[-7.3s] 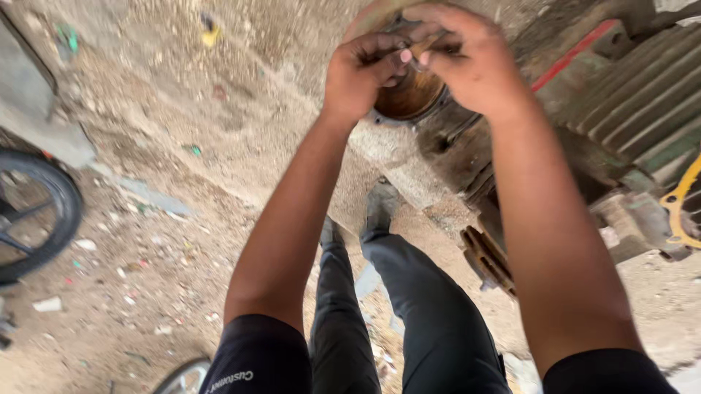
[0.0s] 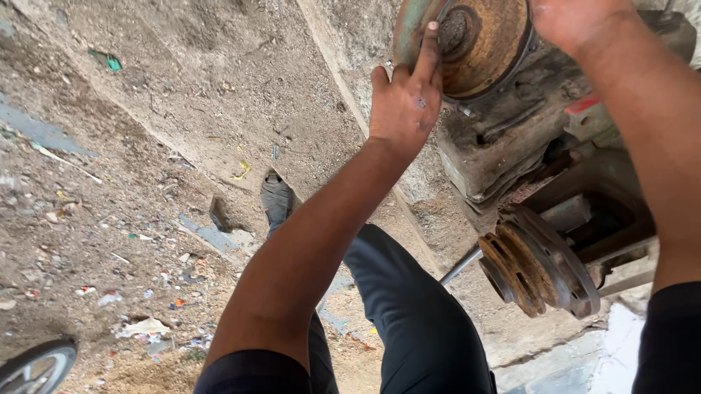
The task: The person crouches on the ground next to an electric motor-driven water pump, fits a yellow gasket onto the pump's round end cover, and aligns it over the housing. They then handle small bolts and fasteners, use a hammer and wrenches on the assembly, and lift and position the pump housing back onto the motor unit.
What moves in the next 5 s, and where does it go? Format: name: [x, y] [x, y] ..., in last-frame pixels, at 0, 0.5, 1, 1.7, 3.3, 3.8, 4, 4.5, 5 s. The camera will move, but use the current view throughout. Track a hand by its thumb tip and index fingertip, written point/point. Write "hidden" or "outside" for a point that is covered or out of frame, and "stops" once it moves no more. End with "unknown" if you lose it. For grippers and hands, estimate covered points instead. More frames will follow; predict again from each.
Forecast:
round rusty pump casing: [466, 35] [461, 34] [452, 38] [462, 56] hidden hidden hidden hidden hidden
rusty bolt: hidden hidden hidden hidden [582, 202] [574, 200] [572, 211] [567, 242] [582, 306]
left hand: [420, 83]/[431, 49] [416, 82]/[429, 42] [413, 85]/[425, 45] [413, 79]/[429, 35] [504, 252]/[507, 242] [460, 281]/[464, 275] [472, 279]/[476, 272] [519, 246]/[523, 227] [553, 290]/[554, 286]

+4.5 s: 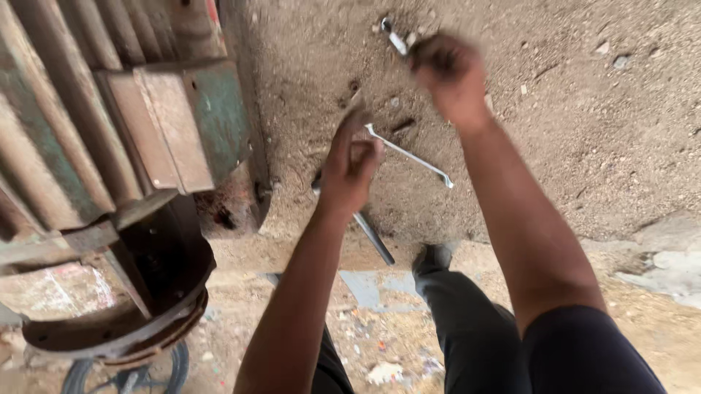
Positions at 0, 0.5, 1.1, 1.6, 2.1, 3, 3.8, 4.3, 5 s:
rusty bolt: [427, 60] [414, 188] [420, 181] [401, 126] stops
rusty bolt: hidden hidden hidden hidden hidden [395, 209] [414, 142] stops
left hand: [376, 147]/[363, 116] [405, 185]/[402, 177] [381, 193]/[365, 197] [388, 205]/[373, 205] [391, 174]/[382, 163] [393, 204]/[380, 205] [355, 212]/[358, 232] [350, 216]/[350, 212] [364, 272]/[371, 273]
right hand: [418, 65]/[418, 61] [417, 173]/[415, 179] [418, 170]/[419, 169] unknown

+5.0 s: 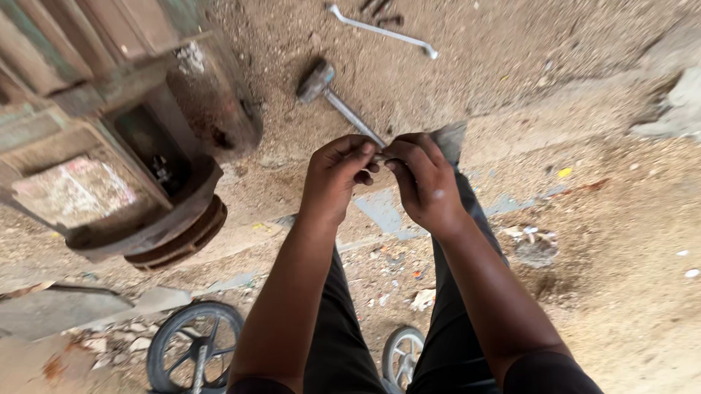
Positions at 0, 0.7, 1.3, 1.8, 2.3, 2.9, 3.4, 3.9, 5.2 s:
rusty bolt: [381, 156] [377, 174] [383, 146] [382, 119] [385, 104] [390, 15] [385, 14] [385, 14] hidden
left hand: [366, 150]/[374, 151] [362, 164]/[366, 156] [375, 147]/[371, 145] [366, 113]/[377, 129] [382, 111]/[374, 111] [347, 124]/[349, 139] [342, 165]/[335, 157] [343, 150]/[335, 138] [355, 162]/[344, 160]
right hand: [392, 161]/[390, 150] [375, 177]/[390, 156] [388, 131]/[385, 148] [386, 124]/[389, 112] [394, 102]/[394, 102] [392, 21]/[404, 11] unknown

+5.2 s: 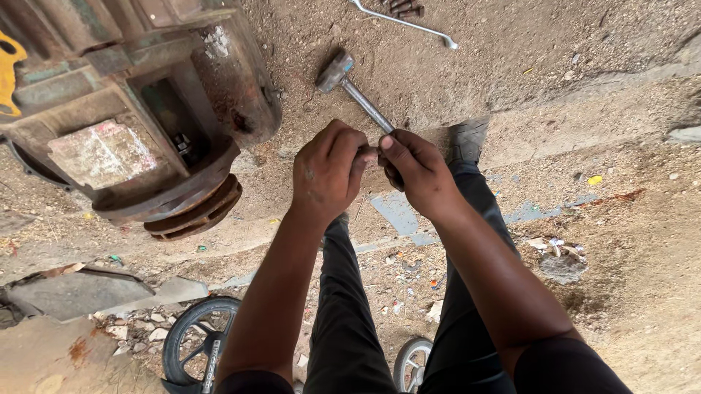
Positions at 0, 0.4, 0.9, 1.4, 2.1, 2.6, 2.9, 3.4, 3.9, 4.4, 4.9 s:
long rusty bolt: [375, 153] [371, 154] [366, 151] [361, 158] [376, 163] [378, 152] [382, 146] [385, 146] [390, 145] [384, 149] [388, 131]
left hand: [371, 147]/[360, 144] [362, 140]/[361, 157] [344, 145]/[367, 154] [340, 161]/[353, 158] [362, 160]/[371, 159] [383, 156]/[377, 145] [376, 153]/[372, 152] [369, 149]/[369, 131] [384, 151]/[378, 150] [363, 142]/[374, 146] [374, 142]/[379, 128]
right hand: [390, 140]/[384, 156] [380, 148]/[384, 154] [380, 149]/[376, 142] [380, 153]/[370, 151] [390, 150]/[377, 148] [397, 147]/[391, 141] [390, 148]/[390, 142] [400, 142]/[397, 133] [396, 146]/[394, 136] [397, 144]/[391, 133] [400, 130]/[396, 117]

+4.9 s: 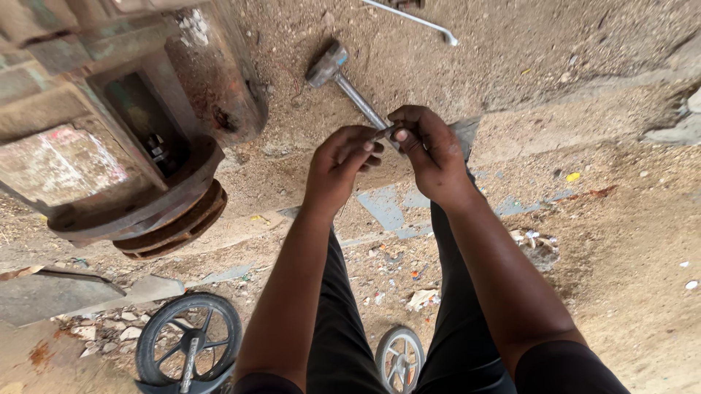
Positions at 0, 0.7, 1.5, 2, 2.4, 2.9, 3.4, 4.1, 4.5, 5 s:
long rusty bolt: [384, 134] [419, 29] outside stops
small rusty bolt: hidden hidden hidden [377, 125] [378, 166] [355, 175] hidden hidden hidden hidden
left hand: [369, 144]/[373, 128] [361, 124]/[362, 115] [368, 189]/[368, 192] [365, 144]/[363, 132] [374, 166]/[364, 162] [345, 174]/[340, 180] [341, 194]/[346, 196] [318, 221]/[332, 233] [264, 307]/[268, 255] [282, 270]/[256, 252]
right hand: [397, 132]/[393, 119] [426, 28]/[417, 14] unknown

